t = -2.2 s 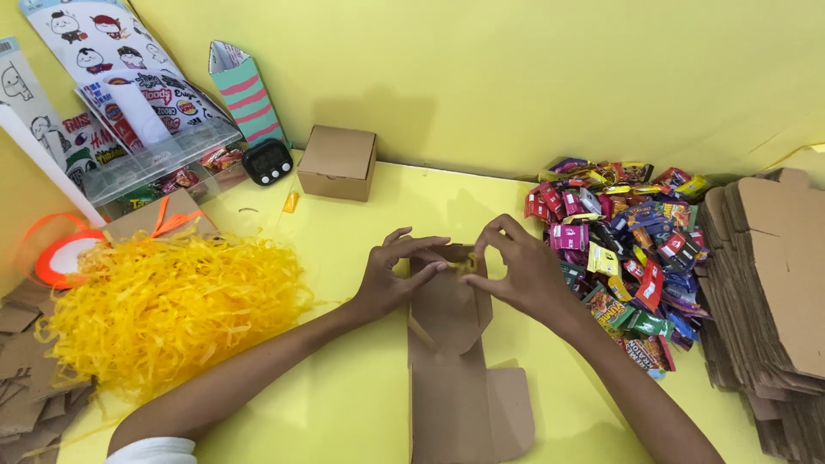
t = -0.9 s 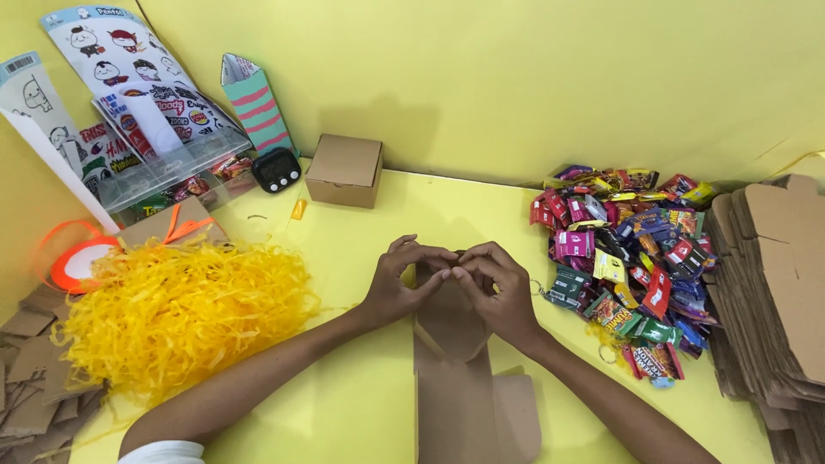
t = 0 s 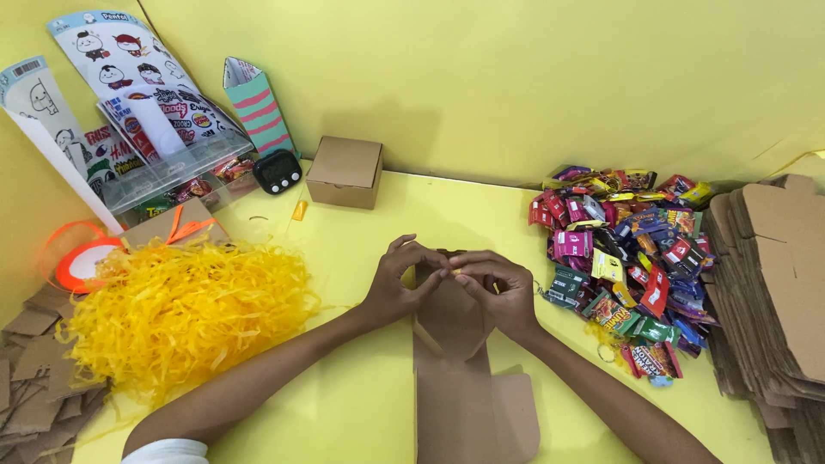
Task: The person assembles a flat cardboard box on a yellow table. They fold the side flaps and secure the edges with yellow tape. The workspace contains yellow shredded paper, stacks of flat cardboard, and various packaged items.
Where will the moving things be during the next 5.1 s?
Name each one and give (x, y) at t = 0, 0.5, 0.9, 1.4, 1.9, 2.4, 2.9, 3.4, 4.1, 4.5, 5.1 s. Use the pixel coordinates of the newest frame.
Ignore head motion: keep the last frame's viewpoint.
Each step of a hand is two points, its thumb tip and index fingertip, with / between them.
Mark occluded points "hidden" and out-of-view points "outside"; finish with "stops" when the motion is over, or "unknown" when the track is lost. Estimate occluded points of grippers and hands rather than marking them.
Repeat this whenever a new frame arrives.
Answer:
left hand: (448, 273)/(451, 264) (446, 269)/(452, 256) (418, 245)/(432, 240) (426, 247)/(435, 245) (421, 245)/(436, 246) (422, 242)/(438, 246) (429, 238)/(443, 241) (435, 257)/(427, 266) (435, 266)/(429, 270) (430, 260)/(427, 266) (429, 263)/(425, 268)
right hand: (456, 276)/(455, 271) (460, 270)/(457, 257) (444, 289)/(437, 273) (431, 293)/(427, 276) (428, 296)/(420, 281) (423, 307)/(418, 303) (425, 298)/(427, 283) (442, 279)/(442, 267) (445, 271)/(436, 259) (444, 271)/(440, 262) (453, 267)/(446, 266)

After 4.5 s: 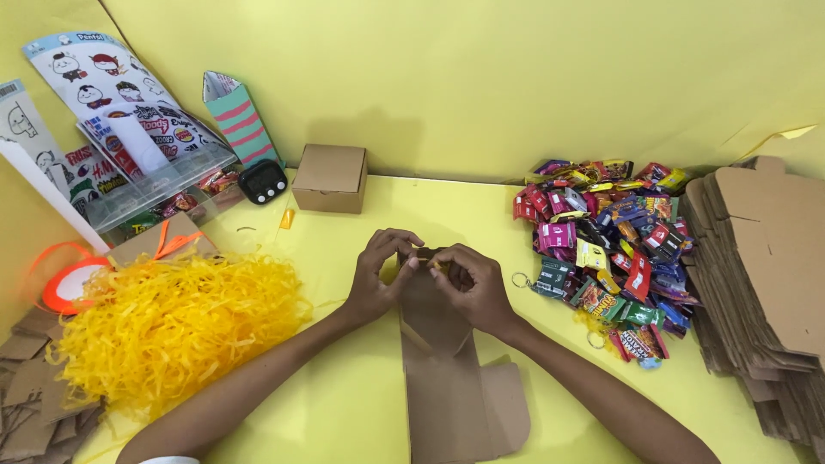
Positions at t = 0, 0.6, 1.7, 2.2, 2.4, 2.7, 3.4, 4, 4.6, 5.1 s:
thin yellow paper strip: (429, 262) (428, 260) (427, 253) (427, 260) (427, 261) (426, 271) (424, 269) (410, 260) (413, 262) (419, 265)
left hand: (418, 259)/(415, 265) (417, 262)/(414, 267) (408, 245)/(415, 251) (423, 263)/(418, 269) (428, 270)/(421, 273) (427, 274)/(421, 277) (418, 267)/(413, 277) (391, 244)/(391, 261) (394, 240)/(395, 241) (430, 267)/(428, 262)
right hand: (432, 269)/(428, 260) (440, 264)/(434, 264) (448, 257)/(434, 266) (441, 263)/(428, 252) (433, 270)/(429, 266) (428, 276)/(427, 269) (432, 275)/(431, 279) (433, 276)/(424, 275) (435, 271)/(430, 273) (440, 265)/(433, 269)

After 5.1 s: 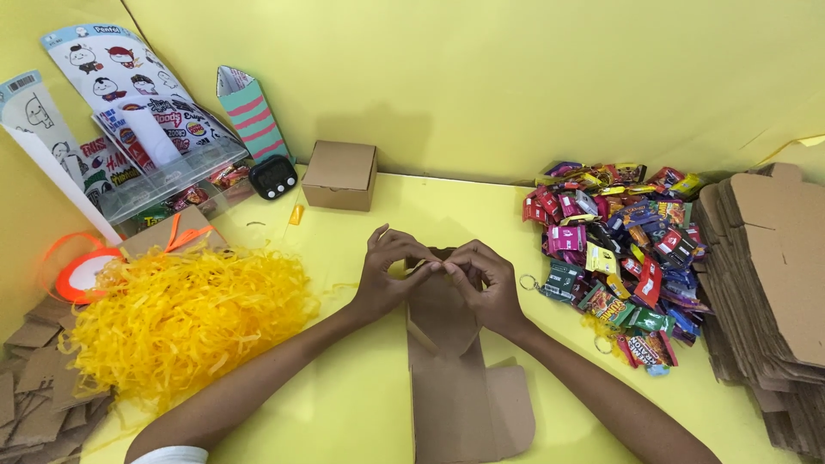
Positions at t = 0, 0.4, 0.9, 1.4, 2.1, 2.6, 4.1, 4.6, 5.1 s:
left hand: (439, 267)/(438, 262) (434, 262)/(432, 259) (436, 266)/(433, 263) (436, 267)/(437, 257) (433, 265)/(424, 276) (435, 264)/(430, 262) (428, 259)/(437, 256) (439, 269)/(438, 266) (437, 268)/(434, 269)

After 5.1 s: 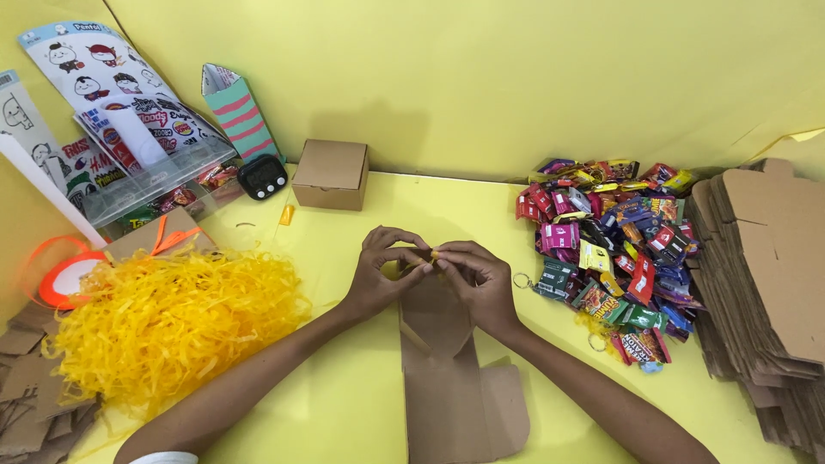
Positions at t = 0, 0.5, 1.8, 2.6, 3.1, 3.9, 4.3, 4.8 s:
thin yellow paper strip: (433, 259) (428, 262) (424, 243) (431, 265) (429, 264) (438, 255) (437, 249) (432, 253)
left hand: (430, 268)/(428, 268) (421, 255)/(416, 247) (410, 220)/(415, 222) (423, 266)/(424, 265) (426, 256)/(420, 256) (433, 267)/(433, 264) (435, 268)/(433, 265) (436, 264)/(438, 273)

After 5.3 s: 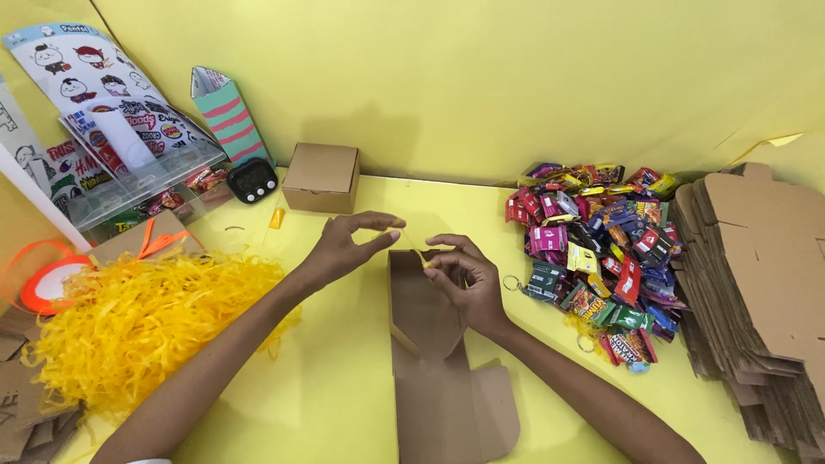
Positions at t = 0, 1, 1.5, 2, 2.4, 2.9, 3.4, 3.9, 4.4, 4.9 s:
left hand: (402, 237)/(405, 228) (428, 270)/(430, 244) (431, 265)/(429, 264) (416, 244)/(421, 233) (411, 257)/(420, 243) (410, 266)/(400, 252) (426, 262)/(427, 259) (427, 259)/(431, 261) (403, 241)/(409, 229) (423, 274)/(425, 240)
right hand: (428, 269)/(427, 265) (432, 265)/(430, 257) (430, 264)/(428, 253) (429, 269)/(428, 266) (429, 272)/(430, 270) (435, 265)/(432, 249) (435, 265)/(428, 248) (428, 266)/(426, 253) (428, 272)/(429, 267) (429, 269)/(426, 256)

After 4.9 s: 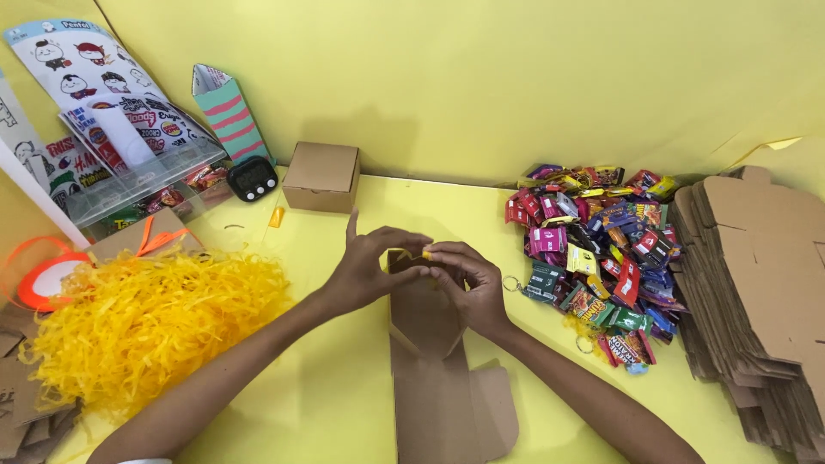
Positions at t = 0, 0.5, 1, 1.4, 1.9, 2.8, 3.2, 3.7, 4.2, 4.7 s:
thin yellow paper strip: (425, 255) (426, 255) (412, 242) (416, 243) (430, 264) (421, 258) (423, 248) (414, 263) (417, 244) (416, 251)
left hand: (423, 273)/(425, 240) (421, 263)/(425, 268) (382, 211)/(395, 218) (395, 239)/(396, 187) (419, 262)/(429, 260) (417, 267)/(413, 262) (425, 268)/(425, 261) (419, 258)/(428, 267) (400, 227)/(411, 220) (399, 256)/(423, 234)

